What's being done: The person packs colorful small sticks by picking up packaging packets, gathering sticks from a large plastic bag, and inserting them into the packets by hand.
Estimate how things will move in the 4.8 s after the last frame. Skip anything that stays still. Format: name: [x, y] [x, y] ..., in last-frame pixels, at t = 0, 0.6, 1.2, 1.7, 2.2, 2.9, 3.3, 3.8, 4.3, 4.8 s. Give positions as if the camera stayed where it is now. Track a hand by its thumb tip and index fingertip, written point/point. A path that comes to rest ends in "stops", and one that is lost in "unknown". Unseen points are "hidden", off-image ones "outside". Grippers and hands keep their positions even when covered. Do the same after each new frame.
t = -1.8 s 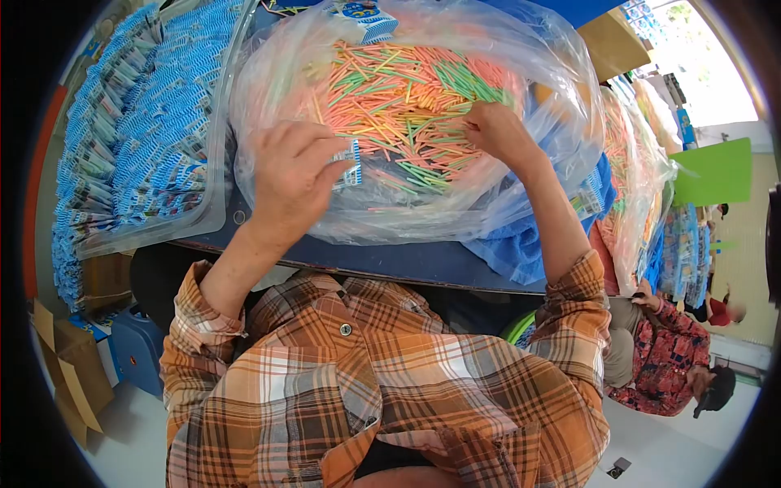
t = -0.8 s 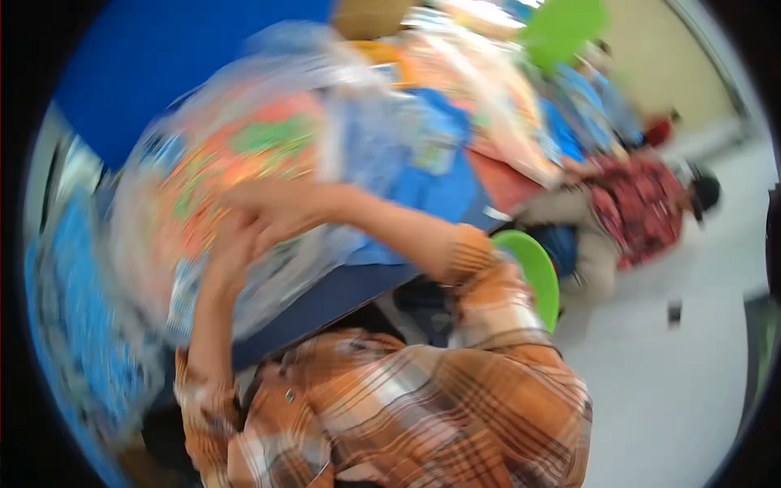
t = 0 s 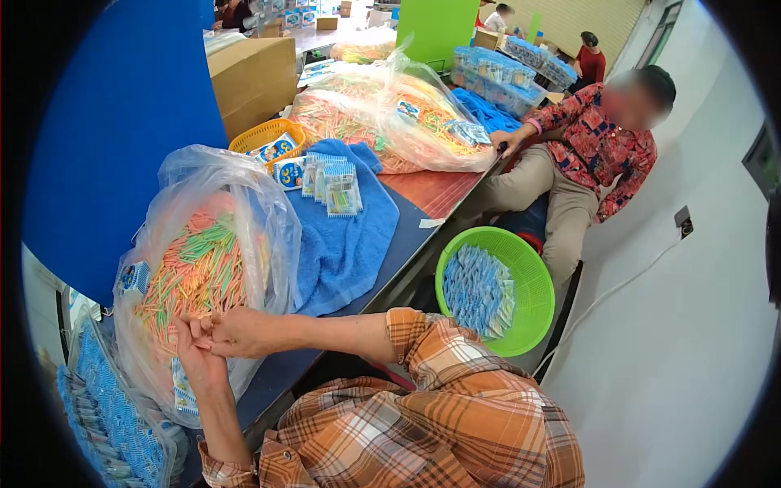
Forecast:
blue-striped clear packet: [183, 384] [183, 384] [183, 384] [183, 384] [183, 384] [191, 369] [184, 368] [231, 382] [205, 373] [192, 374]
bunch of colorful sticks: [203, 329] [235, 362] hidden hidden hidden [222, 354] [218, 353] [215, 341] [213, 330] [223, 355]
left hand: [175, 318]/[186, 315] [206, 339]/[216, 324] [219, 366]/[223, 354] [208, 358]/[209, 347] [231, 363]/[207, 341] [201, 378]/[178, 359] [178, 365]/[177, 364] [221, 376]/[223, 375] [197, 368]/[202, 369] [181, 370]/[188, 366]
right hand: [212, 352]/[232, 347] [256, 374]/[222, 348] [250, 385]/[212, 372] [213, 397]/[190, 376] [201, 338]/[207, 331] [225, 354]/[230, 348] [202, 358]/[216, 352] [194, 356]/[202, 350] [206, 331]/[215, 326] [208, 362]/[217, 352]

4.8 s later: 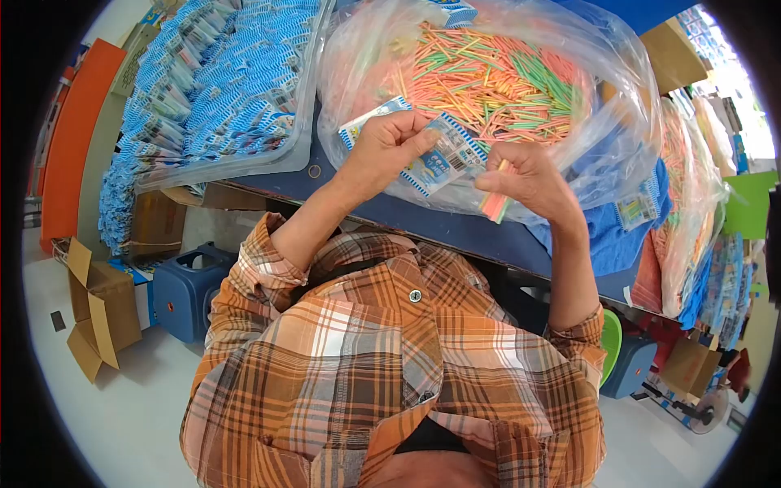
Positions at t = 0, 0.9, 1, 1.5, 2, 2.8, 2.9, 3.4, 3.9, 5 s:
blue-striped clear packet: [442, 155] [455, 158] [456, 159] [462, 155] [478, 148] [626, 203] [637, 209] stops
bunch of colorful sticks: [498, 193] [497, 153] [495, 151] [495, 146] hidden hidden hidden hidden hidden hidden
bunch of colorful sticks: hidden hidden hidden hidden hidden hidden hidden [515, 119] [517, 127] [472, 116]
left hand: [438, 138]/[443, 142] [454, 164]/[458, 156] [455, 168]/[460, 160] [456, 170]/[455, 164] [465, 152]/[468, 165] [388, 139]/[396, 99] [388, 139]/[396, 100] [429, 131]/[434, 105] [524, 106]/[534, 127] [490, 140]/[489, 99]
right hand: [479, 176]/[492, 179] [487, 116]/[503, 143] [486, 116]/[501, 139] [479, 114]/[495, 129] [488, 146]/[503, 119] [620, 163]/[622, 154] [561, 138]/[557, 133] [525, 121]/[524, 122] [508, 122]/[513, 129] [449, 130]/[463, 96]

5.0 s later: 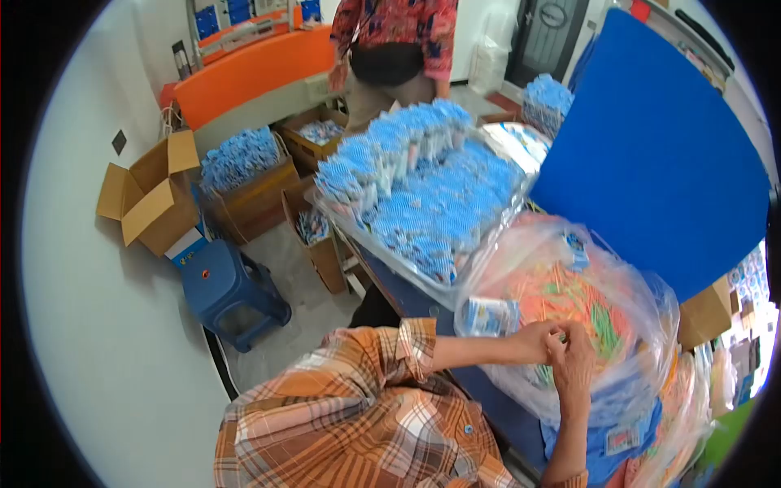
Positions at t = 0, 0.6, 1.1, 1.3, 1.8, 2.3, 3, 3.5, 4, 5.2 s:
blue-striped clear packet: [492, 317] [504, 320] [516, 335] [521, 333] [528, 342] [535, 340] [541, 339] [557, 343] [626, 436] [627, 435]
bunch of colorful sticks: [560, 338] [546, 356] [535, 365] [536, 363] [544, 374] [543, 374] [570, 346] hidden hidden hidden
left hand: [562, 356]/[573, 331] [504, 324]/[513, 304] [527, 335]/[531, 328] [528, 331]/[529, 330] [533, 337]/[537, 334] [532, 332]/[538, 328] [538, 340]/[540, 335] [549, 341]/[547, 345] [509, 328]/[513, 319] unknown
right hand: [546, 340]/[562, 324] [546, 356]/[552, 366] [529, 347]/[536, 355] [535, 343]/[539, 349] [543, 354]/[550, 367] [543, 357]/[549, 369] [578, 319]/[578, 331] [574, 345]/[581, 337] [638, 440]/[647, 436] unknown

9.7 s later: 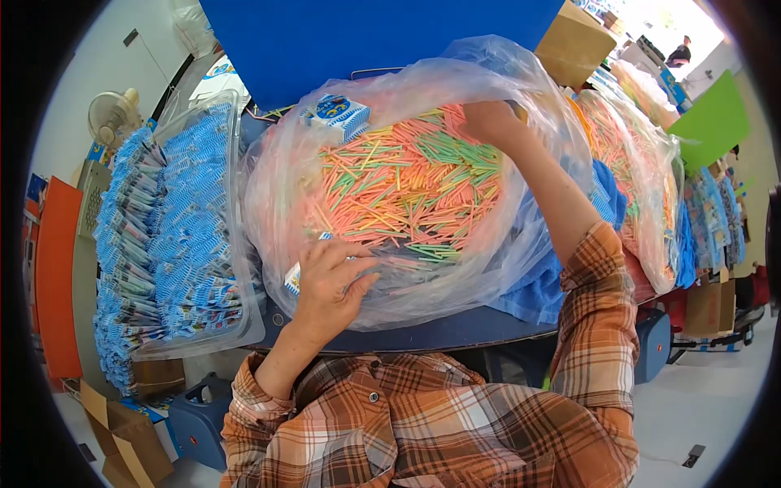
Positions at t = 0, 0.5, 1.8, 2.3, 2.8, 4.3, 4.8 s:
blue-striped clear packet: [301, 271] [301, 271] [301, 271] [301, 271] [324, 267] [351, 273] [356, 257]
bunch of colorful sticks: [463, 124] [456, 120] [370, 285] hidden hidden [390, 311] [410, 251]
left hand: [374, 277]/[373, 262] [376, 283]/[376, 267] [382, 262]/[399, 259] [410, 305]/[413, 299] [329, 286]/[320, 256] [341, 285]/[342, 272] [346, 275]/[345, 268]
right hand: [463, 110]/[467, 109] [474, 130]/[478, 133] [383, 312]/[355, 256] [377, 285]/[396, 278] [417, 253]/[429, 254] [360, 299]/[349, 277] [400, 261]/[420, 261]

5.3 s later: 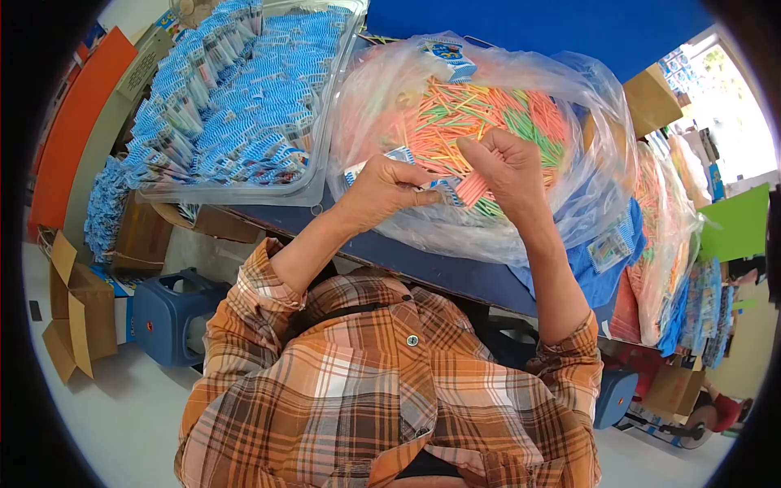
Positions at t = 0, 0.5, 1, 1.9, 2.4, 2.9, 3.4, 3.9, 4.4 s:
blue-striped clear packet: [442, 192] [455, 190] [598, 239] [622, 239] stops
bunch of mostly green sticks: hidden hidden hidden [520, 122] [534, 131] [485, 157] [476, 161] [459, 160] [473, 176]
left hand: [436, 200]/[441, 187] [442, 203]/[441, 202] [449, 210]/[454, 200] [380, 183]/[385, 151] [386, 176]/[390, 145] [502, 146]/[512, 159] [480, 136]/[496, 152] [465, 130]/[484, 143] [494, 164]/[501, 169]
right hand: [464, 145]/[484, 168] [456, 155]/[475, 167] [620, 242]/[623, 237] [531, 116]/[533, 120] [539, 128]/[541, 130] [478, 166]/[478, 171] [489, 170]/[492, 184] [504, 166]/[533, 128] [467, 212]/[474, 142]

